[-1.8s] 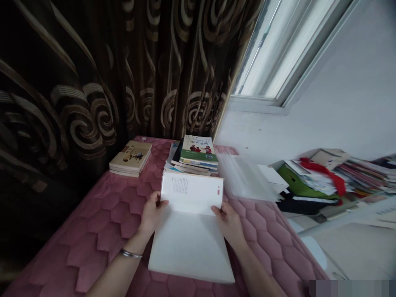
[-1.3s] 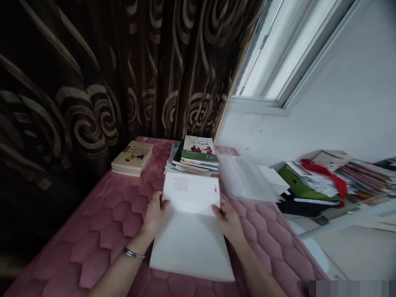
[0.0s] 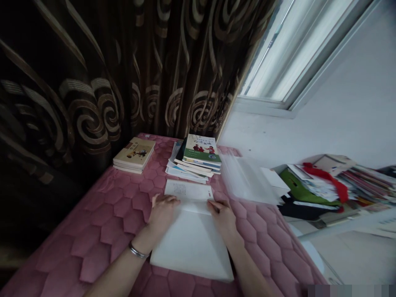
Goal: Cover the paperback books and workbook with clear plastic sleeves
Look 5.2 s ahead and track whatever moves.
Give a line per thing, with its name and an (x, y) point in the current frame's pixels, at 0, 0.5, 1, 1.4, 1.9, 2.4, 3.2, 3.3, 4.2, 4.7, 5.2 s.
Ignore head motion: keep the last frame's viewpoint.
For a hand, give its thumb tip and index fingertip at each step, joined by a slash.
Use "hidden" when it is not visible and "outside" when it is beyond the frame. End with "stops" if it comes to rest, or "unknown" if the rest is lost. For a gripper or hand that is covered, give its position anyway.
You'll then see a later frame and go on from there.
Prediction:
left hand: (170, 207)/(182, 206) (177, 207)/(179, 206) (190, 198)/(186, 185) (182, 195)/(182, 183) (182, 195)/(181, 182) (180, 194)/(180, 183) (171, 210)/(172, 205) (171, 210)/(172, 205) (172, 210)/(173, 202) stops
right hand: (210, 203)/(207, 202) (197, 213)/(193, 205) (194, 215)/(191, 204) (193, 213)/(191, 204) (178, 190)/(184, 183) (198, 195)/(204, 186) (167, 190)/(176, 189) (165, 188)/(175, 187) (166, 182)/(175, 180) (169, 190)/(177, 193) (209, 202)/(214, 208)

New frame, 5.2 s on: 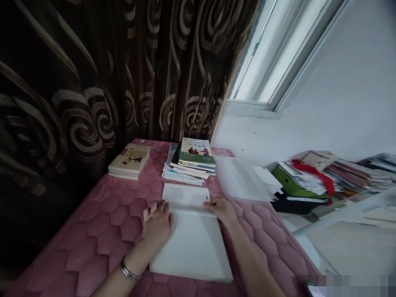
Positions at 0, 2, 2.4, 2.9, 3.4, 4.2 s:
left hand: (169, 214)/(169, 205) (215, 222)/(206, 206) (215, 223)/(211, 210) (186, 197)/(189, 189) (171, 193)/(173, 185) (208, 285)/(203, 240)
right hand: (206, 204)/(211, 210) (203, 190)/(204, 189) (191, 193)/(189, 190) (191, 198)/(189, 188) stops

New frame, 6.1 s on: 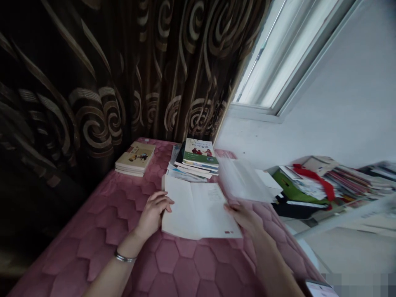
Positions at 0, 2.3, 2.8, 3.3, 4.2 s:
beige illustrated paperback book: (197, 210) (201, 211) (195, 214) (193, 214) (187, 212)
left hand: (164, 210)/(171, 214) (170, 211)/(170, 196) (187, 218)/(188, 199) (187, 183)/(197, 189) (175, 214)/(174, 200)

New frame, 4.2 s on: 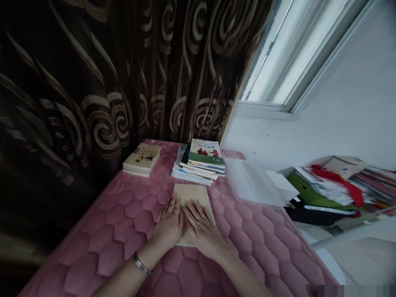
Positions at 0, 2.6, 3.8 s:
beige illustrated paperback book: (191, 212) (198, 209) (199, 208)
left hand: (179, 213)/(178, 199) (181, 205)/(177, 196) (183, 219)/(190, 207)
right hand: (188, 223)/(183, 207) (212, 205)/(211, 208) (198, 215)/(199, 200)

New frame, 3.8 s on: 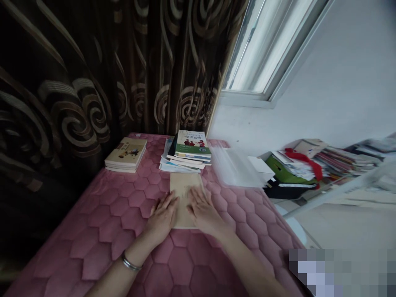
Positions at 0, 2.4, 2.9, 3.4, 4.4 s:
beige illustrated paperback book: (187, 200) (175, 205) (186, 201) stops
left hand: (172, 212)/(179, 199) (168, 210)/(175, 207) (171, 200)/(170, 194) (174, 203)/(171, 195) (170, 202)/(169, 193)
right hand: (187, 206)/(187, 191) (187, 200)/(186, 196) (200, 190)/(197, 189) (198, 195)/(195, 197) unknown

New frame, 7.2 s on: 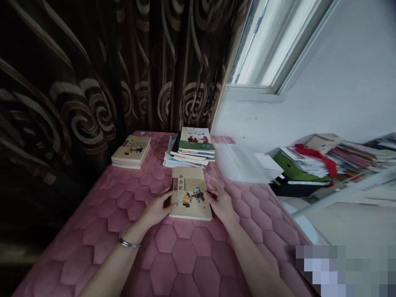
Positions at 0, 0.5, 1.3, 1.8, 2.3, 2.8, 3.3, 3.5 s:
left hand: (174, 206)/(176, 191) (173, 206)/(176, 192) (171, 206)/(174, 194) (180, 221)/(182, 212) (178, 218)/(179, 215) (173, 217)/(178, 216) (173, 219)/(174, 214) (173, 221)/(175, 212)
right hand: (206, 193)/(207, 182) (205, 195)/(203, 188) (207, 200)/(202, 195) (187, 221)/(188, 212) (187, 216)/(189, 215) (206, 217)/(203, 218) (208, 218)/(204, 218) (209, 218)/(206, 218)

